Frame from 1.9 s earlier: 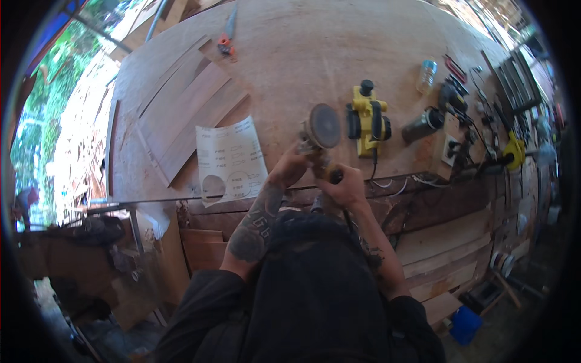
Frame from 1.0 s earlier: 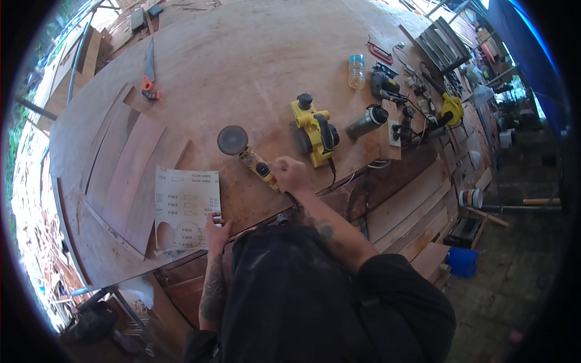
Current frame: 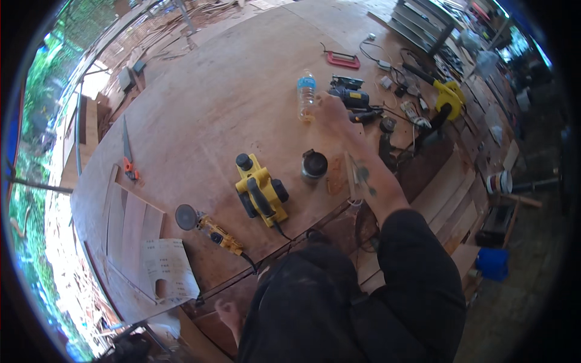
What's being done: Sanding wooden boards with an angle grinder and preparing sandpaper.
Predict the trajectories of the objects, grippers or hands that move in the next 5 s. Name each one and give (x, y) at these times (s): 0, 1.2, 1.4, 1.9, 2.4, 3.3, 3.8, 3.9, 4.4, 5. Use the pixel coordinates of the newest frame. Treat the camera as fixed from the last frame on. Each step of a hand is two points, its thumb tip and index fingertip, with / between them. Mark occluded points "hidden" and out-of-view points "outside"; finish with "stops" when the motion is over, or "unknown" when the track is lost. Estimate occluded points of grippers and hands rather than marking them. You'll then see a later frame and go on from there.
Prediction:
plastic glue bottle with blue label: (307, 97) (255, 242) (252, 234) (272, 136) (215, 98) (183, 150) (187, 150) (187, 162) (186, 165) (187, 156)
left hand: (230, 304)/(222, 300) (205, 314)/(194, 282) (198, 317)/(187, 298) (234, 298)/(218, 284) (276, 341)/(277, 340) (275, 330)/(274, 329) (296, 323)/(296, 322) (290, 325)/(290, 323) (282, 326)/(281, 324) (236, 303)/(230, 301)
right hand: (309, 106)/(319, 98) (255, 301)/(243, 264) (261, 299)/(234, 278) (214, 271)/(208, 245) (140, 244)/(139, 209) (157, 211)/(153, 197) (160, 207)/(158, 192) (161, 215)/(156, 199) (158, 217)/(154, 200) (161, 216)/(157, 195)

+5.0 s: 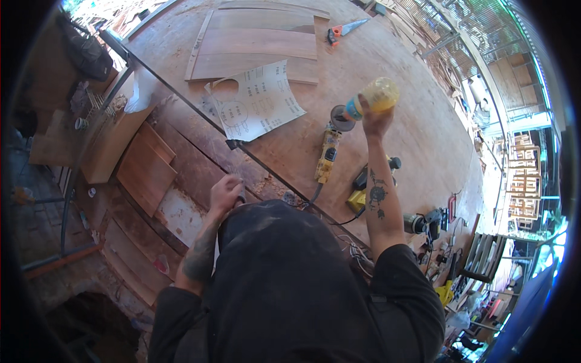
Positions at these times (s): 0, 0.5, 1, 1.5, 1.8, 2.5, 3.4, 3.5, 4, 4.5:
plastic glue bottle with blue label: (371, 101) (370, 116) (383, 114) (373, 101) (371, 100) (376, 99) (386, 113) (382, 117) (379, 127) (380, 133)
left hand: (241, 186)/(238, 178) (334, 162)/(322, 139) (337, 164)/(324, 140) stops
right hand: (357, 98)/(374, 92) (353, 123)/(362, 115) (365, 116)/(377, 110) (353, 103)/(363, 101) (352, 107)/(365, 99) (358, 102)/(370, 98) (368, 114)/(380, 110) (369, 115)/(381, 110) (367, 124)/(381, 120) (367, 129)/(379, 126)

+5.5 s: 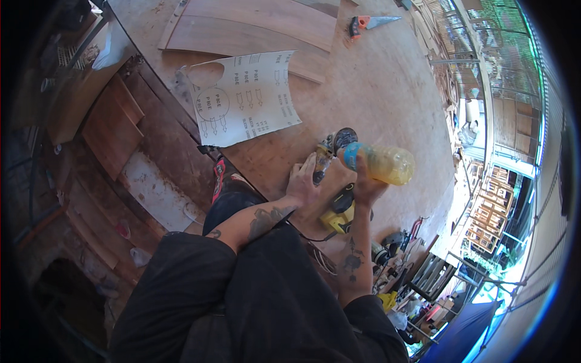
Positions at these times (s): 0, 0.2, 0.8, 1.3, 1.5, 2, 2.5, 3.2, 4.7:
plastic glue bottle with blue label: (379, 162) (380, 141) (387, 145) (394, 152) (385, 152) (391, 167) (385, 171) (376, 168) (393, 165)
right hand: (358, 157)/(376, 152) (361, 136)/(379, 132) (368, 138)/(384, 137) (379, 143)/(392, 143) (372, 145)/(385, 142) (376, 160)/(389, 159) (372, 165)/(383, 164) (362, 161)/(375, 159) (379, 155)/(391, 157)

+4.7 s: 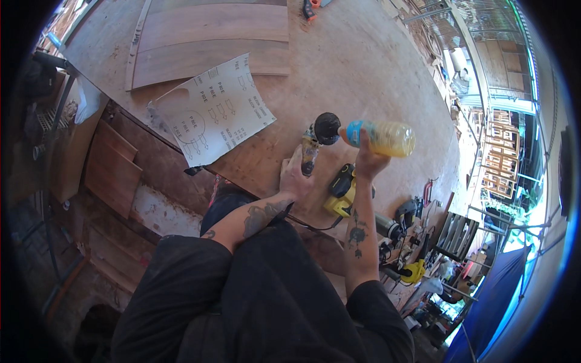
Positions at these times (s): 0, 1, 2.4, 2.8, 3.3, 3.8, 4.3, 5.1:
plastic glue bottle with blue label: (379, 137) (366, 144) (377, 152) stops
sandpaper sheet with round cutout: (215, 113) (215, 113) (211, 103) (207, 95) (207, 82) (178, 88) (304, 228) (365, 292)
left hand: (312, 173)/(301, 145) (313, 171)/(300, 145) (188, 130)/(183, 85) (184, 120)/(177, 83) (189, 97)/(195, 85) (147, 127)/(152, 121) (273, 249)/(273, 236) (345, 301)/(348, 293)
right hand: (362, 131)/(376, 130) (384, 148)/(372, 134) (326, 187)/(307, 178) (307, 251)/(299, 247) (264, 258)/(260, 254) (223, 291)/(217, 291) (209, 293)/(206, 291) (255, 319)/(251, 319)

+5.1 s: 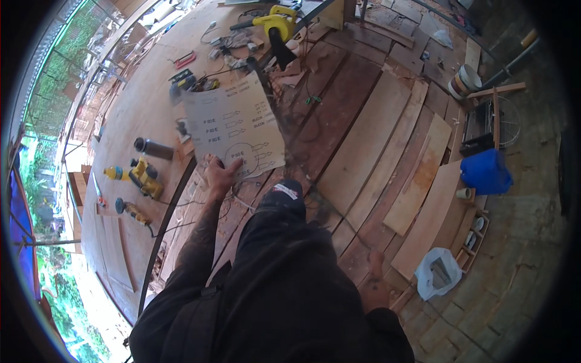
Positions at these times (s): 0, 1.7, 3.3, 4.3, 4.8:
sandpaper sheet with round cutout: (233, 127) hidden (319, 177) (392, 186) (414, 255)
green-handled scissors: (312, 99) (314, 81) (322, 9) (278, 103) (255, 162)
left hand: (240, 161)/(233, 155) (275, 145)/(270, 157) (331, 164)/(338, 180) (389, 167)/(394, 177) (385, 232)/(387, 242)
right hand: (370, 248)/(366, 254) (317, 101)/(319, 99) (329, 33)/(324, 32) (300, 70)/(298, 69) (263, 156)/(266, 156)

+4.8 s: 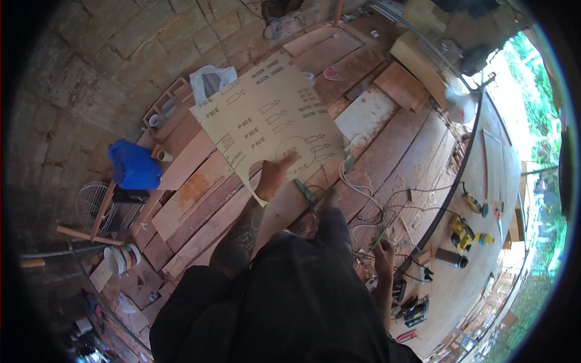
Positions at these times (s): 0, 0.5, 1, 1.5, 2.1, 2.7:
sandpaper sheet with round cutout: (270, 125) (324, 77) (346, 19) outside outside outside
green-handled scissors: (379, 240) (392, 177) (412, 97) (386, 31) (360, 3) outside
left hand: (296, 157)/(292, 146) (339, 95)/(330, 92) (365, 32)/(357, 33) (356, 3)/(352, 2) outside outside
right hand: (375, 244)/(372, 243) (393, 180)/(389, 181) (411, 101)/(409, 101) (386, 35)/(381, 31) (366, 5)/(363, 5) outside

